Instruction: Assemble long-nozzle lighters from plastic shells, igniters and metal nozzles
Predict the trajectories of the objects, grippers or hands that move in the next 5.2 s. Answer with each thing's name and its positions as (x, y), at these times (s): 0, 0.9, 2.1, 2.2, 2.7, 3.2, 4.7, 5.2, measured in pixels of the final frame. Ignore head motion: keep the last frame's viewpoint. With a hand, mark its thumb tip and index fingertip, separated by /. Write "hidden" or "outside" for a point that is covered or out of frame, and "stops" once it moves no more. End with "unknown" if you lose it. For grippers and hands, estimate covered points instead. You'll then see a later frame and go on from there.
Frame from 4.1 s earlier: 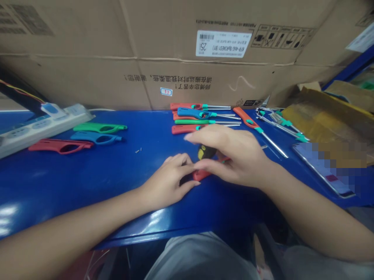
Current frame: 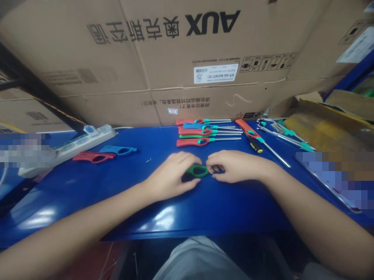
green plastic shell half: (194, 170) (185, 160) (186, 165) (186, 165) (189, 162) (184, 159) stops
green plastic shell half: (195, 173) (184, 166) (191, 179) (190, 177) (190, 175) (192, 175) (187, 174) (187, 171)
metal nozzle with wired igniter: hidden hidden hidden hidden hidden hidden (223, 149) (208, 161)
left hand: (197, 180)/(200, 168) (181, 174)/(185, 156) (181, 178)/(187, 172) (181, 176)/(186, 171) (180, 174)/(186, 169) (187, 183)/(191, 174) (170, 182)/(172, 176) (185, 173)/(184, 170)
right hand: (217, 175)/(215, 177) (206, 158)/(210, 161) (206, 174)/(208, 173) (207, 174)/(209, 173) (204, 172)/(207, 171) (276, 130)/(277, 130) (220, 153)/(223, 150) (204, 164)/(206, 163)

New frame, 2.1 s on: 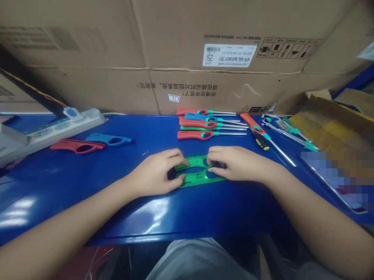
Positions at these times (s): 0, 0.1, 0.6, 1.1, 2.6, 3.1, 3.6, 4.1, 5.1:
green plastic shell half: (199, 178) (198, 176) (197, 173) (200, 173) (191, 171) (194, 169) stops
metal nozzle with wired igniter: hidden hidden hidden hidden (233, 145) (215, 157) (211, 166) (218, 166) (220, 167)
left hand: (183, 175)/(189, 168) (183, 172)/(189, 167) (182, 170)/(189, 165) (190, 181)/(194, 171) (170, 178)/(172, 171) (189, 170)/(187, 166) (187, 169)/(184, 165) (187, 168)/(189, 168) (187, 171)/(187, 170)
right hand: (211, 171)/(213, 169) (211, 171)/(214, 170) (209, 168)/(211, 167) (283, 127)/(284, 127) (230, 150)/(231, 146) (212, 161)/(213, 159) (213, 170)/(208, 171) (218, 172)/(218, 172) (218, 170)/(215, 172)

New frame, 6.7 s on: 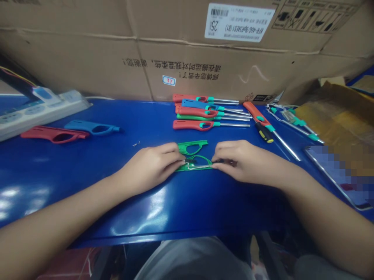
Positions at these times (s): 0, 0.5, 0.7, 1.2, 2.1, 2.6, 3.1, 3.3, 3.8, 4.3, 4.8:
left hand: (182, 163)/(184, 163) (182, 164)/(186, 163) (182, 164)/(187, 162) (182, 163)/(187, 162) (184, 169)/(186, 164) (185, 171)/(188, 164) (186, 172)/(193, 167) (186, 175)/(195, 171) (186, 176)/(196, 171) (183, 179)/(193, 171) (183, 177)/(195, 171)
right hand: (214, 166)/(215, 170) (208, 168)/(204, 165) (206, 168)/(204, 168) (205, 165)/(206, 164) (207, 164)/(207, 163) (207, 165)/(212, 166) (206, 165)/(206, 169) (207, 165)/(206, 168) (209, 165)/(206, 168) (211, 167)/(210, 171) (214, 173)/(209, 174)

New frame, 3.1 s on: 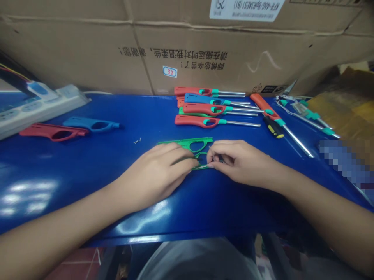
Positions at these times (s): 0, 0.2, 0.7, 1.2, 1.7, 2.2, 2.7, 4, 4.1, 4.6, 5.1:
right hand: (211, 163)/(211, 167) (212, 163)/(211, 166) (215, 163)/(211, 166) (217, 165)/(216, 169) (221, 171)/(214, 173) (222, 172)/(215, 173) (221, 173)/(215, 172) stops

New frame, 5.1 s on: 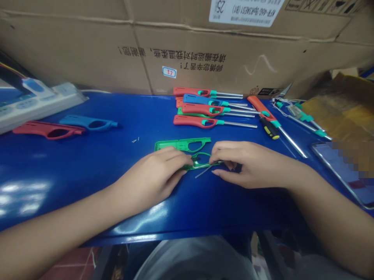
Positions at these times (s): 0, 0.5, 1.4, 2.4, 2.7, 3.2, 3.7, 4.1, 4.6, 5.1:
metal nozzle with wired igniter: (220, 163) (220, 162) (219, 162) (226, 159) (227, 158) (225, 157) stops
left hand: (186, 171)/(194, 168) (186, 171)/(196, 168) (182, 174)/(195, 168) (181, 171)/(184, 163) (183, 171)/(185, 167) (182, 173)/(184, 171) (181, 172)/(184, 167) (180, 171)/(185, 168) (184, 174)/(191, 168) (183, 174)/(195, 170)
right hand: (217, 174)/(213, 170) (217, 174)/(213, 170) (211, 165)/(212, 168) (206, 161)/(203, 161) (206, 167)/(206, 166) (202, 177)/(195, 173) (204, 171)/(194, 173) (202, 169)/(197, 176) (207, 168)/(204, 174) (208, 165)/(205, 170)

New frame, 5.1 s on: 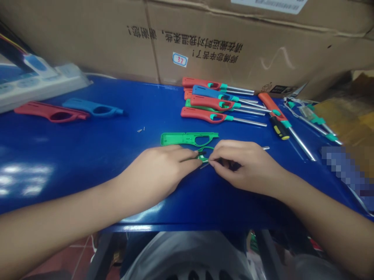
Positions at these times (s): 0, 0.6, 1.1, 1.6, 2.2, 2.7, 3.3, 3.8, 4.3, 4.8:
metal nozzle with wired igniter: (232, 155) (239, 153) (243, 155) (243, 156) (242, 156) (242, 155) (235, 154) (239, 155) stops
small teal plastic trigger: hidden hidden hidden hidden hidden (281, 100) (219, 143) (204, 151) (206, 148) (205, 153)
left hand: (190, 168)/(202, 164) (187, 163)/(203, 162) (188, 161)/(204, 161) (187, 159)/(204, 161) (187, 159)/(202, 161) (189, 160)/(203, 160) (192, 156)/(205, 149) (195, 158)/(202, 152) (201, 160)/(203, 151) (201, 162)/(203, 154)
right hand: (216, 161)/(212, 165) (260, 114)/(251, 111) (303, 115)/(311, 112) (304, 116)/(311, 114) (309, 113)/(314, 112) (288, 99)/(280, 97) (219, 146)/(217, 148) (209, 154)/(211, 153) (211, 151)/(213, 151) (212, 159)/(213, 158)

